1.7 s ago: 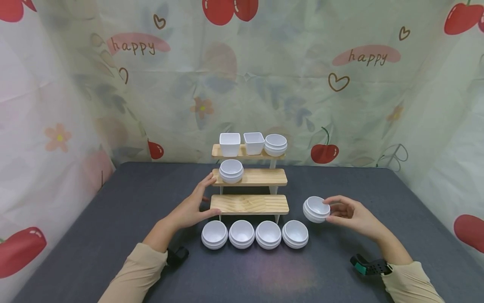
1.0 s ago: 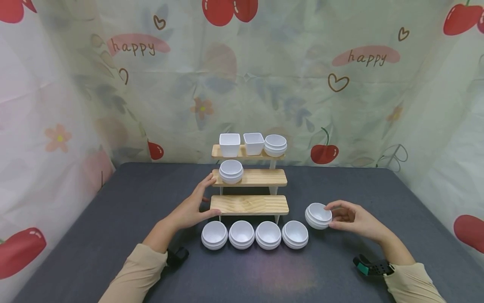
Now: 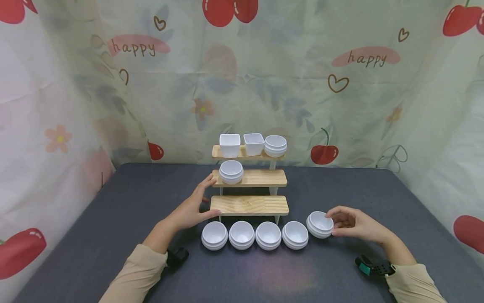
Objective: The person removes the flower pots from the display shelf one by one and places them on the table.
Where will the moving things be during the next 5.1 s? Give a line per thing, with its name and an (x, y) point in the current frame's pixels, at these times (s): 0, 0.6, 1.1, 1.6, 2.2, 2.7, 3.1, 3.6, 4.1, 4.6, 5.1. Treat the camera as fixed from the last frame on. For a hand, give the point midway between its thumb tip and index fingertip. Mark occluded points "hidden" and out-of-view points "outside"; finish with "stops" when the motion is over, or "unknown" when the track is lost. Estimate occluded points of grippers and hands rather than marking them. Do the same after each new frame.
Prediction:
round white flower pot: (320, 225) (321, 228) (322, 231) stops
right hand: (327, 222) (327, 225) (327, 228) (328, 230) (328, 231) (329, 229) (329, 217) (319, 200) (296, 191) (274, 185) (256, 176)

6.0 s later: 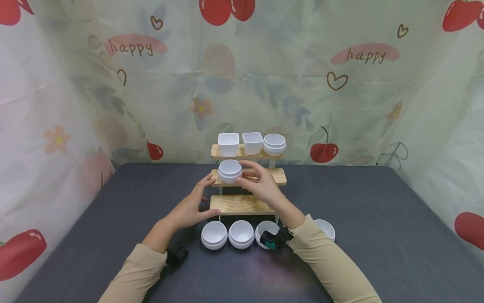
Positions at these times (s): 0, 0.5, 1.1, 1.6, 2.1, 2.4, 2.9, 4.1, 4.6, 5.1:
round white flower pot: (230, 172) (231, 172) (231, 171) (232, 171) (233, 174) (234, 176) (235, 179) (236, 188) (236, 193) (235, 198)
right hand: (238, 170) (235, 170) (237, 170) (238, 171) (239, 174) (240, 175) (241, 179) (243, 188) (243, 192) (243, 198)

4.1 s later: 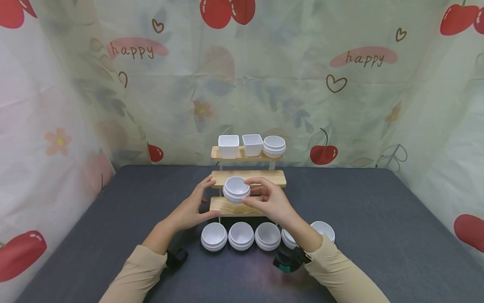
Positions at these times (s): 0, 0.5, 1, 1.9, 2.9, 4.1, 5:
round white flower pot: (236, 189) (236, 194) (235, 199) (233, 208) (228, 220) (221, 231) (216, 243)
right hand: (243, 190) (243, 194) (243, 199) (240, 207) (236, 218) (231, 230) (226, 240)

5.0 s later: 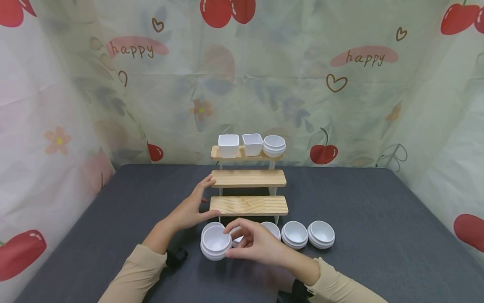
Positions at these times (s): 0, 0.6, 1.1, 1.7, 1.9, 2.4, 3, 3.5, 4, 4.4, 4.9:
round white flower pot: (216, 242) (214, 248) (212, 253) (210, 257) (210, 257) (209, 260) (209, 262) stops
right hand: (226, 240) (224, 244) (222, 249) (220, 253) (220, 254) (219, 255) (218, 258) (218, 260) unknown

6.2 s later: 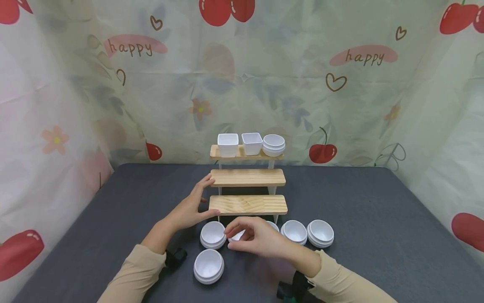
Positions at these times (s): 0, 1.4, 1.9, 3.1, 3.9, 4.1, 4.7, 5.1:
round white flower pot: (274, 145) (274, 145) (274, 145) (274, 145) (278, 146) (279, 147) (278, 153) (276, 158)
right hand: (227, 236) (280, 155) (281, 145) (277, 145) (282, 147) (283, 148) (283, 154) (281, 159)

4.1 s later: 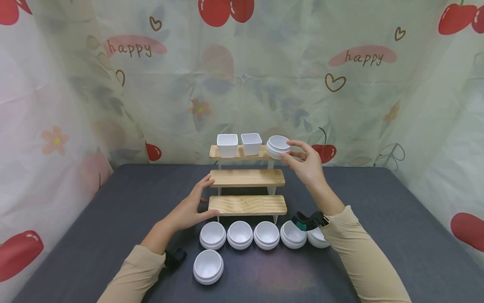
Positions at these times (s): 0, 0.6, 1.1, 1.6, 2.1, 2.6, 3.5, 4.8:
round white flower pot: (278, 147) (277, 153) (275, 158) (274, 163) (274, 167) (273, 172) (272, 180) (266, 193)
right hand: (282, 148) (282, 154) (281, 160) (280, 164) (280, 168) (279, 174) (279, 182) (274, 195)

